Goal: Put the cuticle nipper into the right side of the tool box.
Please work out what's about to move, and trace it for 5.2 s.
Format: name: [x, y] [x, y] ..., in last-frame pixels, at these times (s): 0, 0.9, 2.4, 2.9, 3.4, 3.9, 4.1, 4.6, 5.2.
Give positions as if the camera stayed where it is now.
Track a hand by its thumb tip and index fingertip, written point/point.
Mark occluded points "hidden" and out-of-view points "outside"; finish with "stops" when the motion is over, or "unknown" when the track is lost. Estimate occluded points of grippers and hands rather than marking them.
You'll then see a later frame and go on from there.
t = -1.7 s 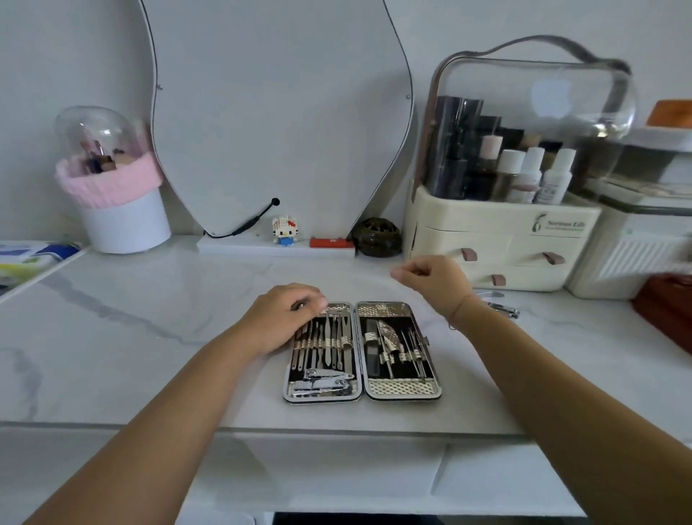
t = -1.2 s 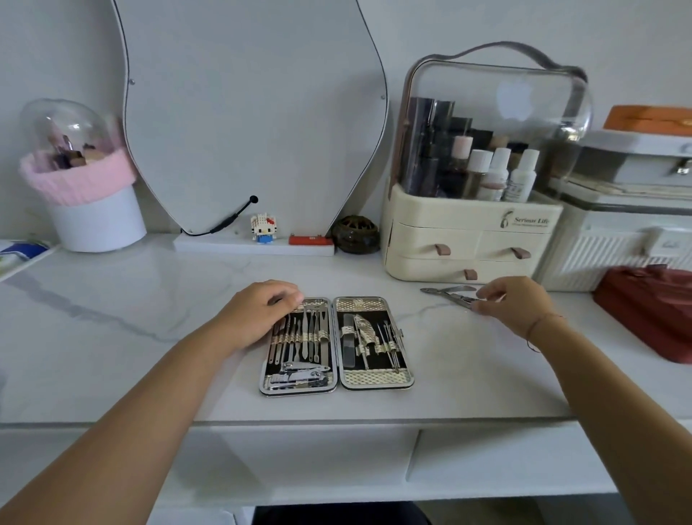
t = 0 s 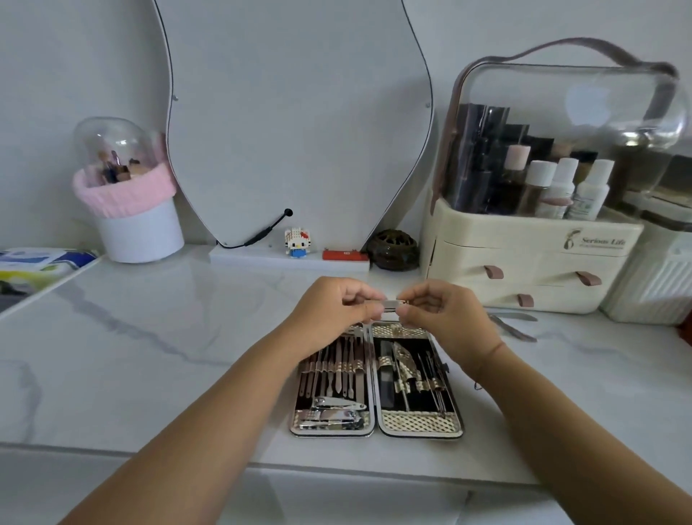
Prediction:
silver nail clipper: [391, 305] [391, 289] [429, 323] [428, 322] [427, 322] [427, 325] [425, 325] [421, 330] [416, 323]
left hand: [382, 306]/[388, 297] [378, 302]/[384, 295] [382, 330]/[382, 316] stops
right hand: [395, 309]/[398, 302] [392, 297]/[394, 299] [450, 292]/[444, 313] [453, 294]/[442, 313] [453, 296]/[443, 315] [459, 299]/[446, 309] [456, 300]/[445, 310] [450, 308]/[435, 314] [439, 292]/[427, 307]

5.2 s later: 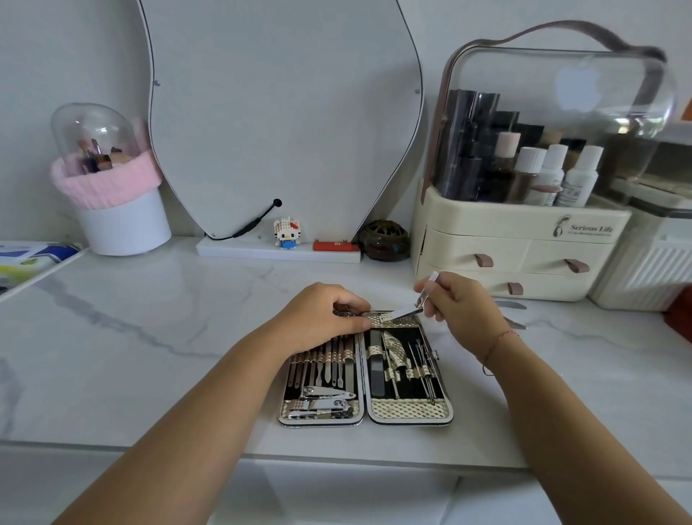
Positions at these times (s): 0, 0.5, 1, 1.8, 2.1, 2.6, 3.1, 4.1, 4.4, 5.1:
silver nail clipper: [407, 311] [396, 317] [392, 319] [378, 321] [384, 322] [386, 321] [394, 321] stops
steel cuticle nipper: [507, 312] [507, 312] [507, 312] [507, 312] [507, 312] [507, 312] [497, 307] [434, 304] [438, 309] [435, 338]
left hand: [372, 319]/[372, 305] [371, 320]/[372, 305] [372, 319]/[374, 306] [371, 314]/[373, 308] [370, 316]/[372, 308] [378, 314]/[374, 310] [369, 309]/[372, 307] [401, 341]/[393, 331] [400, 342]/[391, 339] [406, 329]/[402, 323]
right hand: [430, 280]/[418, 295] [413, 300]/[402, 304] [401, 307]/[398, 308] [382, 318]/[392, 313] [396, 316]/[400, 314] [395, 316]/[399, 316] [500, 319]/[507, 316] [448, 300]/[446, 298] [448, 302]/[447, 299] [448, 324]/[446, 320]

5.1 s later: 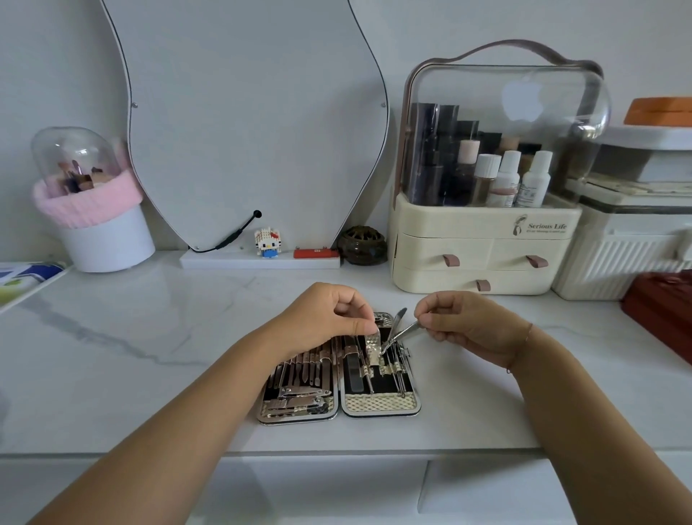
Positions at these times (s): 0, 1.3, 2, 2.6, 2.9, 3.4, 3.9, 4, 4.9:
steel cuticle nipper: [397, 333] [382, 333] [378, 340] [376, 344] [374, 353] stops
left hand: [379, 328]/[374, 323] [369, 327]/[375, 313] [369, 322]/[379, 311] [357, 302]/[368, 302] [358, 303]/[367, 306] [348, 293]/[357, 296] [327, 289]/[335, 295] [328, 290]/[335, 296] [309, 296]/[318, 297]
right hand: [419, 321]/[416, 318] [388, 308]/[377, 306] [384, 314]/[382, 310] [382, 312]/[378, 315] [358, 329]/[372, 337] [364, 337]/[377, 343] [361, 334]/[378, 337] [360, 336]/[378, 337] [377, 334]/[383, 324]

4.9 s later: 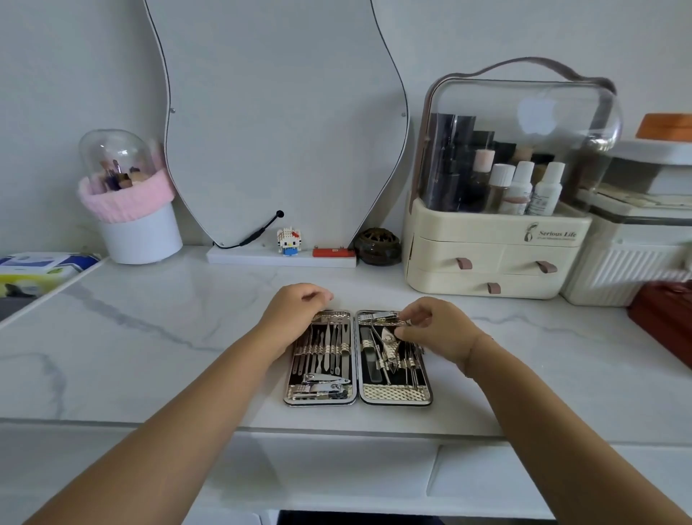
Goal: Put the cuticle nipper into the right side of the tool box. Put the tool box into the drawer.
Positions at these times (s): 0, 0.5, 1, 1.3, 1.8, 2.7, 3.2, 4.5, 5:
gold manicure tool box: [357, 357] [349, 360] [382, 360] [368, 346] [354, 342] [359, 350] stops
white vanity drawer: [622, 481] [622, 481] [622, 481] [622, 481] [622, 481] outside outside outside outside
left hand: [329, 292]/[337, 294] [304, 308]/[305, 305] [428, 381]/[412, 344] [362, 369]/[388, 339] [337, 365]/[350, 343] [487, 456]/[486, 383] [521, 521]/[511, 421] outside [326, 347]/[304, 354]
right hand: [392, 330]/[398, 320] [421, 342]/[418, 333] [430, 359]/[423, 343] [409, 370]/[389, 333] [400, 374]/[379, 344] [584, 494]/[564, 483] outside outside [403, 334]/[407, 346]

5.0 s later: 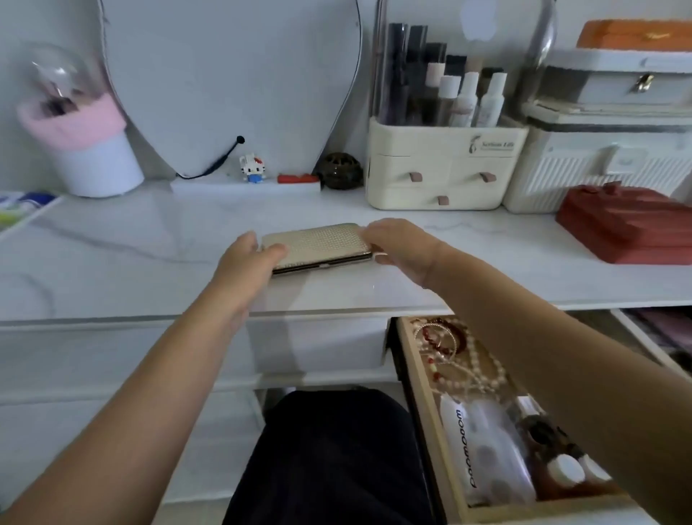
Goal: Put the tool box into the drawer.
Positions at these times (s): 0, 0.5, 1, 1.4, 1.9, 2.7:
gold manicure tool box: [317, 247] [473, 275] [628, 344] [616, 342] [632, 340] hidden
white vanity drawer: [605, 422] [605, 422] [605, 422] [605, 422] [605, 422] [581, 350]
left hand: [289, 245]/[269, 251] [444, 286]/[453, 275] [627, 354]/[604, 332] [629, 324]/[562, 318] outside/[601, 355] [499, 350]/[479, 276]
right hand: [357, 235]/[361, 245] [539, 267]/[514, 271] [684, 338]/[658, 350] [652, 319]/[624, 332] outside/[674, 370] [567, 345]/[598, 278]

